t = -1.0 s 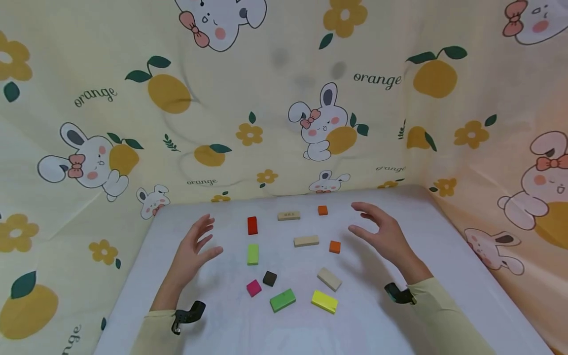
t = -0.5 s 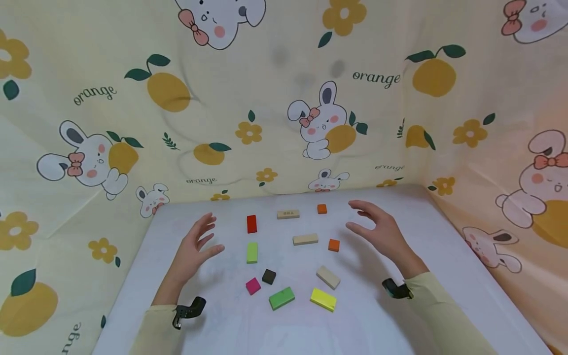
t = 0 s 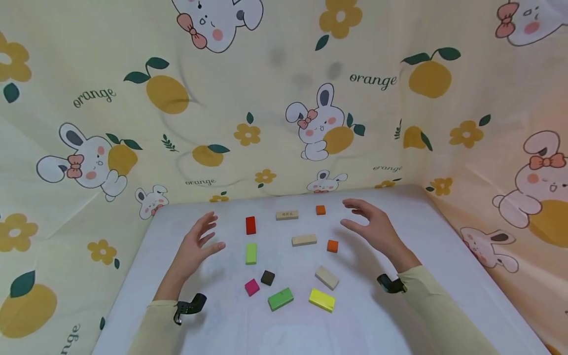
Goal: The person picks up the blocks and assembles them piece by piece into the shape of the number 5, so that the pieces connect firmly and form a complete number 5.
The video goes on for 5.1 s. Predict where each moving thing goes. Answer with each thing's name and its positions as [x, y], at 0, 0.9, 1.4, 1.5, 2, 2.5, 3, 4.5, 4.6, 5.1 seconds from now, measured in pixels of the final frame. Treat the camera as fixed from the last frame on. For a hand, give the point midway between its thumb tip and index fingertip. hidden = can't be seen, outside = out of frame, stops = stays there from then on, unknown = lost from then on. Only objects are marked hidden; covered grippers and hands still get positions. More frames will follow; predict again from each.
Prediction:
left hand: [226, 226] [242, 221] [243, 222] [243, 221] [243, 219] [246, 219] [250, 218] [257, 223] stops
right hand: [346, 211] [329, 206] [321, 207] [320, 207] [314, 206] [310, 206] [305, 208] [298, 213] stops

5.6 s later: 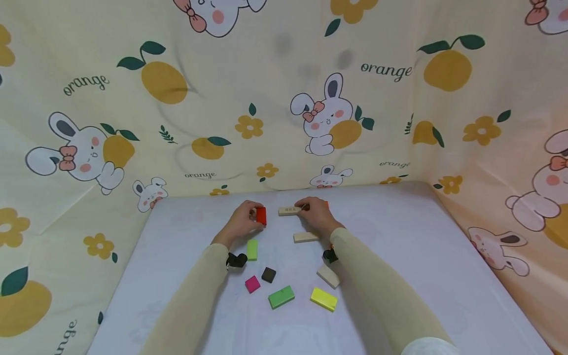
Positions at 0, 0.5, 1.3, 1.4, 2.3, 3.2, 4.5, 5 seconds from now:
left hand: [269, 216] [278, 215] [279, 217] [279, 217] [288, 218] stops
right hand: [301, 210] [301, 208] [299, 210] [298, 210] [300, 209] [323, 196] [329, 206] [324, 205]

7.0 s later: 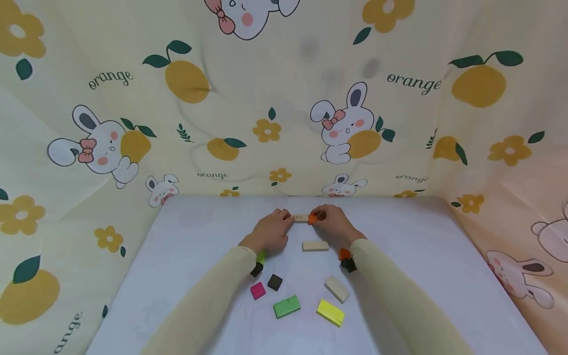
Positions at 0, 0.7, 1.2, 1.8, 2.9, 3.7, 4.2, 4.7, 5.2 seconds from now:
left hand: [296, 226] [296, 227] [298, 223] [296, 218] [297, 219] [273, 227] [267, 252] [270, 253] [272, 253]
right hand: [317, 218] [317, 218] [318, 218] [318, 218] [317, 215] [307, 210] [295, 218] stops

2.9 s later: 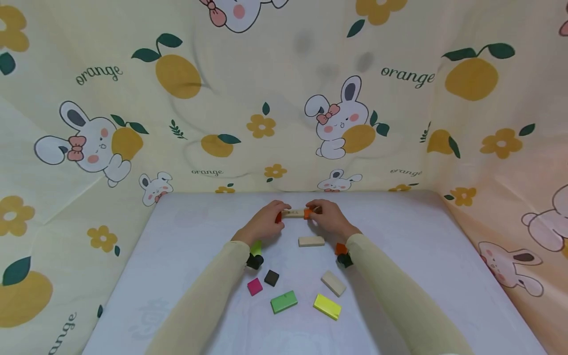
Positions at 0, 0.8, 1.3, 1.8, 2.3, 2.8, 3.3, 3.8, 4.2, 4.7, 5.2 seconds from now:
light green rectangular block: [257, 248] [257, 248] [257, 248] [256, 251] [257, 251] [257, 250] [262, 245] [268, 240] [272, 235] stops
left hand: [293, 216] [269, 223] [263, 248] [266, 250] [268, 249] [269, 249] [274, 245] [279, 240] [283, 237] stops
right hand: [313, 211] [302, 206] [291, 214] [290, 218] stops

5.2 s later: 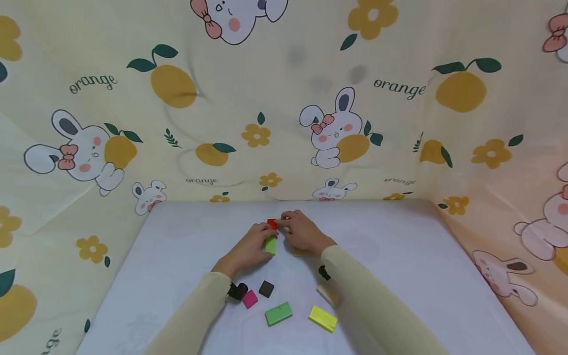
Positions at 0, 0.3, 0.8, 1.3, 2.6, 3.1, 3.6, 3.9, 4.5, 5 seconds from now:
plain wooden rectangular block: [302, 251] [302, 251] [302, 251] [302, 251] [302, 251] [304, 251] [304, 251] [302, 250] [295, 249] [289, 249]
right hand: [284, 227] [285, 227] [285, 227] [286, 227] [306, 232] [312, 249] [312, 250] [310, 249] [302, 248] [296, 248]

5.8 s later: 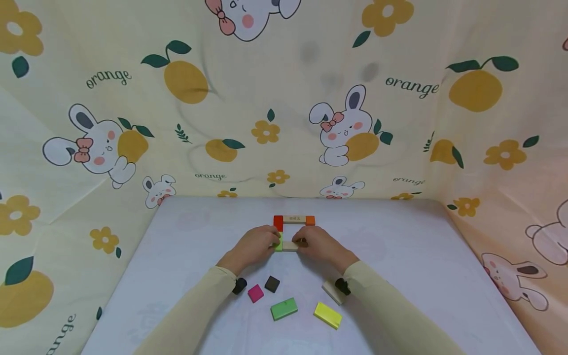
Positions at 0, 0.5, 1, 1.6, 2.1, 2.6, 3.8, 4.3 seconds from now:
small orange cube: [342, 258] [342, 258] [342, 258] [342, 258] [342, 258] [342, 258] [327, 246] [318, 244]
left hand: [282, 248] [283, 246] [289, 240] [298, 261] stops
right hand: [300, 246] [301, 247] [301, 247] [301, 247] [320, 236] [346, 247] [330, 247] [321, 244]

